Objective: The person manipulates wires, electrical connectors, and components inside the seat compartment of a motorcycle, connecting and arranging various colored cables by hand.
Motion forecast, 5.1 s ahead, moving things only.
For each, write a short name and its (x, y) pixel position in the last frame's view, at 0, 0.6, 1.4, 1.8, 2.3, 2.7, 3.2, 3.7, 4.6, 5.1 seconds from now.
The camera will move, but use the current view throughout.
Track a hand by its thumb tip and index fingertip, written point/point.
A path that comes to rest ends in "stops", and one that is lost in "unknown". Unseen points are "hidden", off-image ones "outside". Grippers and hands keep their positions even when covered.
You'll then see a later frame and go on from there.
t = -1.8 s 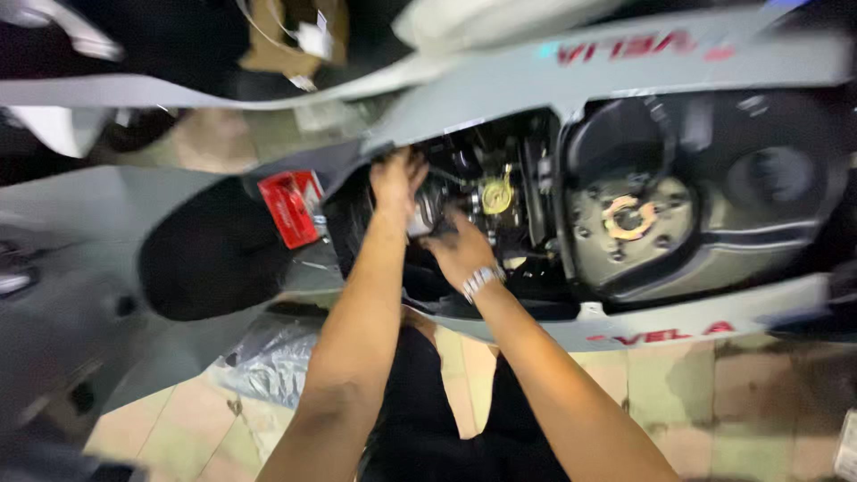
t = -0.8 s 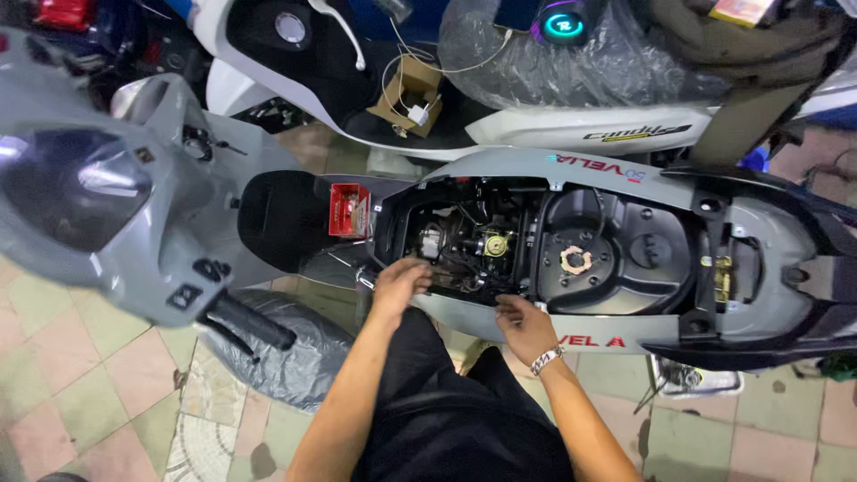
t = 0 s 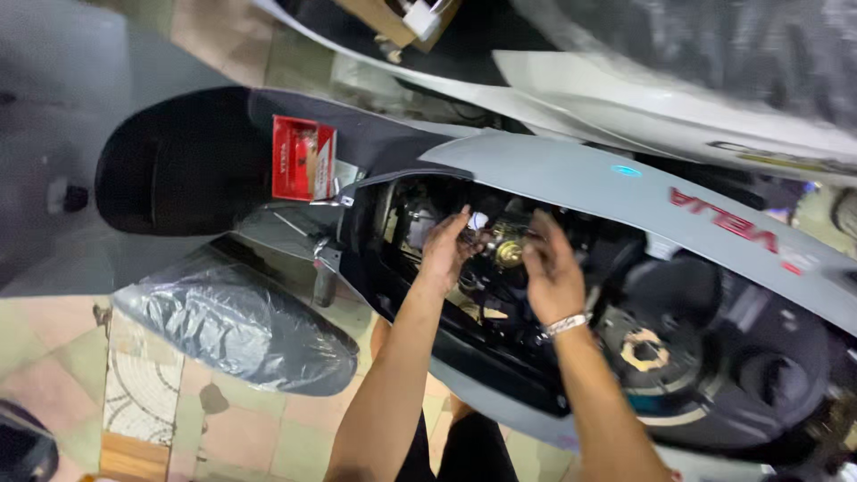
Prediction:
wiring harness with black sleeve and white and red connectors: (479, 222) (520, 191) (526, 171) (542, 201) (530, 206) (530, 185) (528, 210) (510, 188) (506, 186) (531, 213)
left hand: (466, 217)/(473, 218) (482, 200)/(508, 197) (507, 197)/(515, 183) (437, 191)/(443, 178) (498, 240)/(491, 199) (527, 206)/(520, 168) (499, 230)/(512, 189) (500, 185)/(500, 193) (493, 169)/(496, 193) (519, 247)/(515, 219)
right hand: (526, 249)/(540, 216) (549, 195)/(560, 169) (546, 203)/(561, 161) (565, 220)/(563, 161) (552, 228)/(568, 164) (555, 204)/(574, 163) (560, 158)/(540, 166) (580, 158)/(556, 147) (581, 166)/(555, 152) (555, 190)/(538, 186)

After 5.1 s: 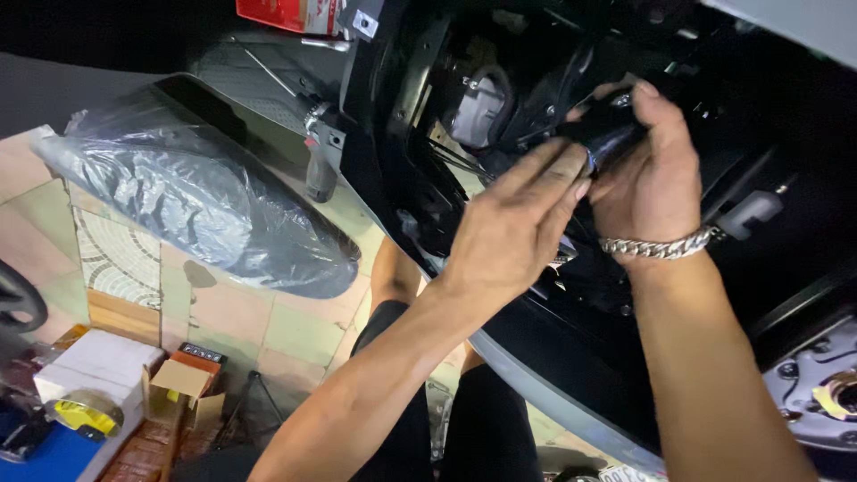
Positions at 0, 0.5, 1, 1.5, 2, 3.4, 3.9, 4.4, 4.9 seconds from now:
wiring harness with black sleeve and white and red connectors: (603, 137) (584, 136) (588, 134) (576, 141) hidden hidden (582, 115) hidden hidden
left hand: (579, 195)/(575, 148) (543, 175)/(521, 135) (532, 165)/(526, 142) (540, 173)/(539, 152) (709, 69)/(694, 41) unknown
right hand: (651, 94)/(619, 89) (601, 123)/(578, 113) (593, 134)/(572, 126) (580, 139)/(591, 111) (563, 129)/(587, 91) (565, 138)/(602, 100) (554, 140)/(615, 103) (531, 160)/(565, 118) (515, 178)/(555, 129)

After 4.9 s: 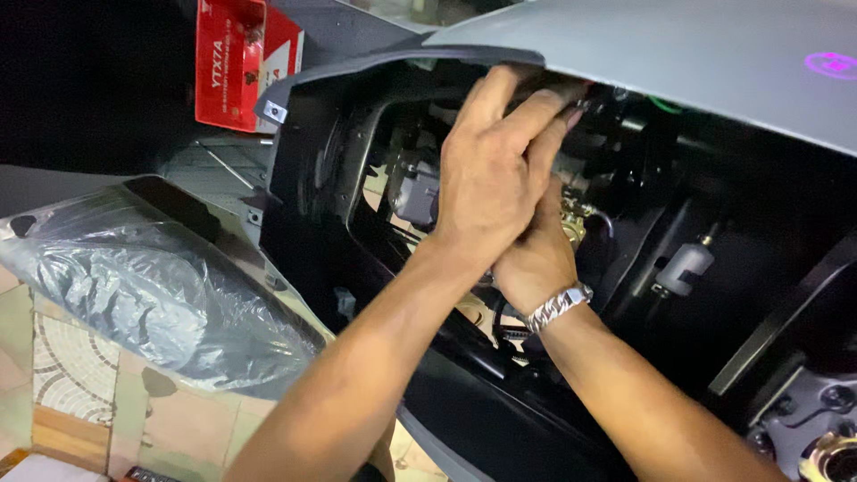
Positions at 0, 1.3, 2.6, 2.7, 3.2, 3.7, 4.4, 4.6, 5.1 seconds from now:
wiring harness with black sleeve and white and red connectors: hidden hidden (536, 122) (546, 127) (535, 166) (535, 166) (535, 166) (535, 166) (543, 163)
thin black rubber hose: hidden hidden (487, 287) (487, 287) (490, 320) (485, 319) (472, 345) (477, 339) (509, 271)
right hand: (473, 224)/(509, 173) (461, 199)/(500, 148) (568, 191)/(551, 154) (567, 188)/(550, 154) (514, 226)/(551, 177) (526, 290)/(557, 318) (529, 295)/(571, 310) (568, 255)/(621, 235) (557, 223)/(551, 177)

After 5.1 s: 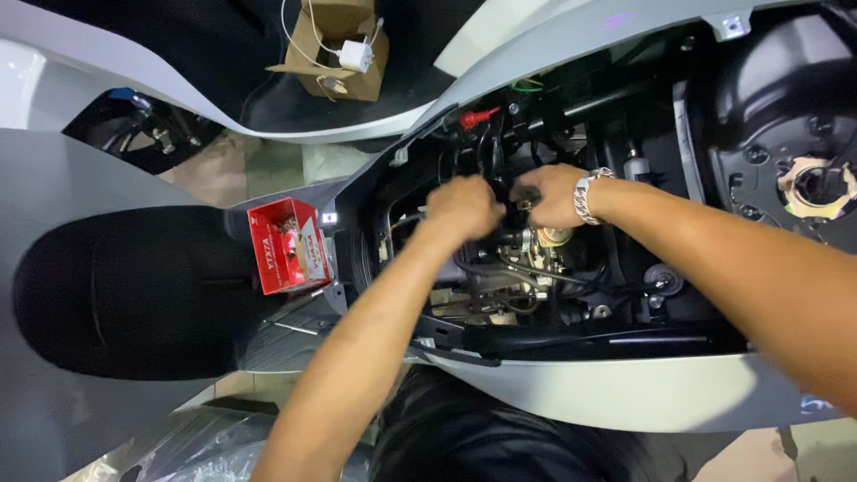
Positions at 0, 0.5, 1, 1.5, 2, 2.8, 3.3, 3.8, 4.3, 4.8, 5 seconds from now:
wiring harness with black sleeve and white and red connectors: (506, 195) (502, 177) (495, 188) (492, 199) (495, 206) (496, 214) (510, 180) (505, 190) (498, 164) (502, 206) (503, 211)
left hand: (505, 212)/(482, 199) (491, 167)/(486, 180) (496, 168)/(477, 180) (487, 168)/(471, 171) (492, 166)/(470, 161) (500, 247)/(477, 199) (481, 226)/(477, 185) (473, 224)/(469, 204) (465, 175)/(463, 164) (477, 253)/(480, 229) (474, 267)/(484, 231)
right hand: (533, 223)/(517, 203) (506, 147)/(509, 165) (501, 198)/(512, 196) (515, 208)/(525, 196) (494, 186)/(492, 179) (501, 179)/(504, 192) (522, 144)/(514, 163) (525, 149)/(519, 162) (531, 146)/(523, 167) (513, 167)/(511, 162) (516, 179)/(512, 161)

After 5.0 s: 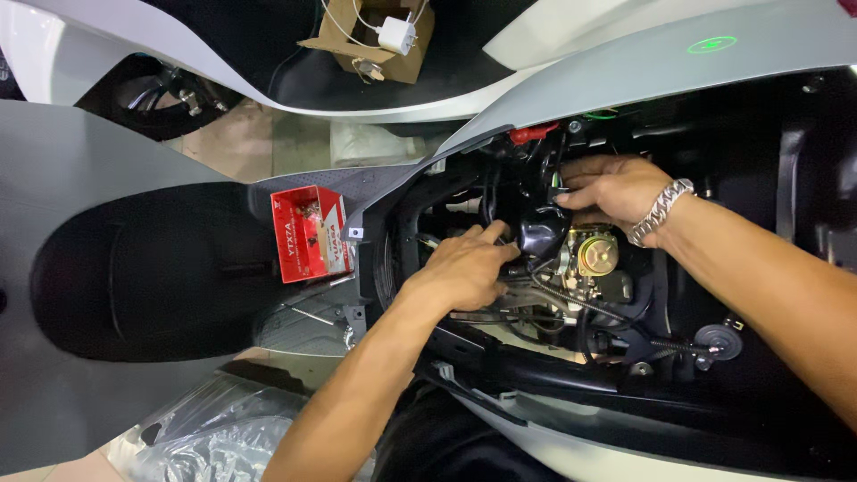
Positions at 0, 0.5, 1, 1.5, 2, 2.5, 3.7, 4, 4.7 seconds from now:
wiring harness with black sleeve and white and red connectors: (541, 230) (535, 229) (535, 237) (583, 200) hidden hidden (540, 202) stops
black cable with yellow and green wires and white plug: hidden hidden hidden hidden hidden hidden (531, 241) (525, 240) (487, 246)
left hand: (503, 294)/(517, 253) (494, 287)/(507, 253) (488, 281)/(501, 226) (586, 236)/(572, 219) (602, 176)/(564, 112) (616, 99)/(581, 80) (636, 174)/(631, 173) (632, 195)/(640, 180) (631, 325)/(630, 307)
right hand: (562, 198)/(557, 174) (556, 189)/(560, 186) (558, 200)/(576, 197) (655, 143)/(692, 107) (669, 128)/(705, 91) (679, 136)/(695, 121) (720, 178)/(746, 153) (731, 167)/(748, 136) (613, 258)/(615, 234)

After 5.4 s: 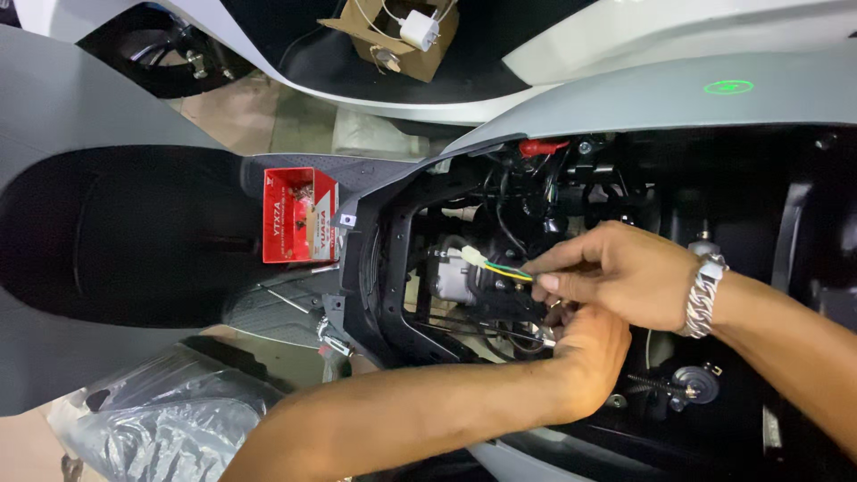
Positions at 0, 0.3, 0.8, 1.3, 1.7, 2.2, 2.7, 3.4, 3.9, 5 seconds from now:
wiring harness with black sleeve and white and red connectors: (540, 218) (540, 218) (540, 218) (515, 231) (520, 235) (532, 241) (548, 214) hidden hidden hidden
black cable with yellow and green wires and white plug: (502, 269) (519, 280) (571, 276) (590, 319) (592, 306) (563, 281) (578, 265) (605, 278) (625, 289) (594, 206)
starter relay with red terminal boots: (538, 147) (538, 147) (538, 147) (538, 147) (538, 147) (538, 147) (536, 143) (619, 172) (581, 208) hidden
left hand: (593, 344)/(587, 330) (614, 395)/(619, 378) (501, 199)/(477, 189) (493, 185)/(492, 187) (496, 190)/(493, 187) (529, 227)/(511, 205) (536, 173)/(507, 158) (610, 204)/(594, 192) (589, 229)/(554, 205) (566, 232)/(561, 220)
right hand: (539, 280)/(521, 276) (534, 294)/(529, 290) (612, 306)/(575, 297) (625, 339)/(595, 319) (617, 327)/(586, 299) (588, 273)/(556, 253) (611, 292)/(599, 244) (609, 272)/(615, 257) (649, 299)/(632, 308) (607, 209)/(585, 183)

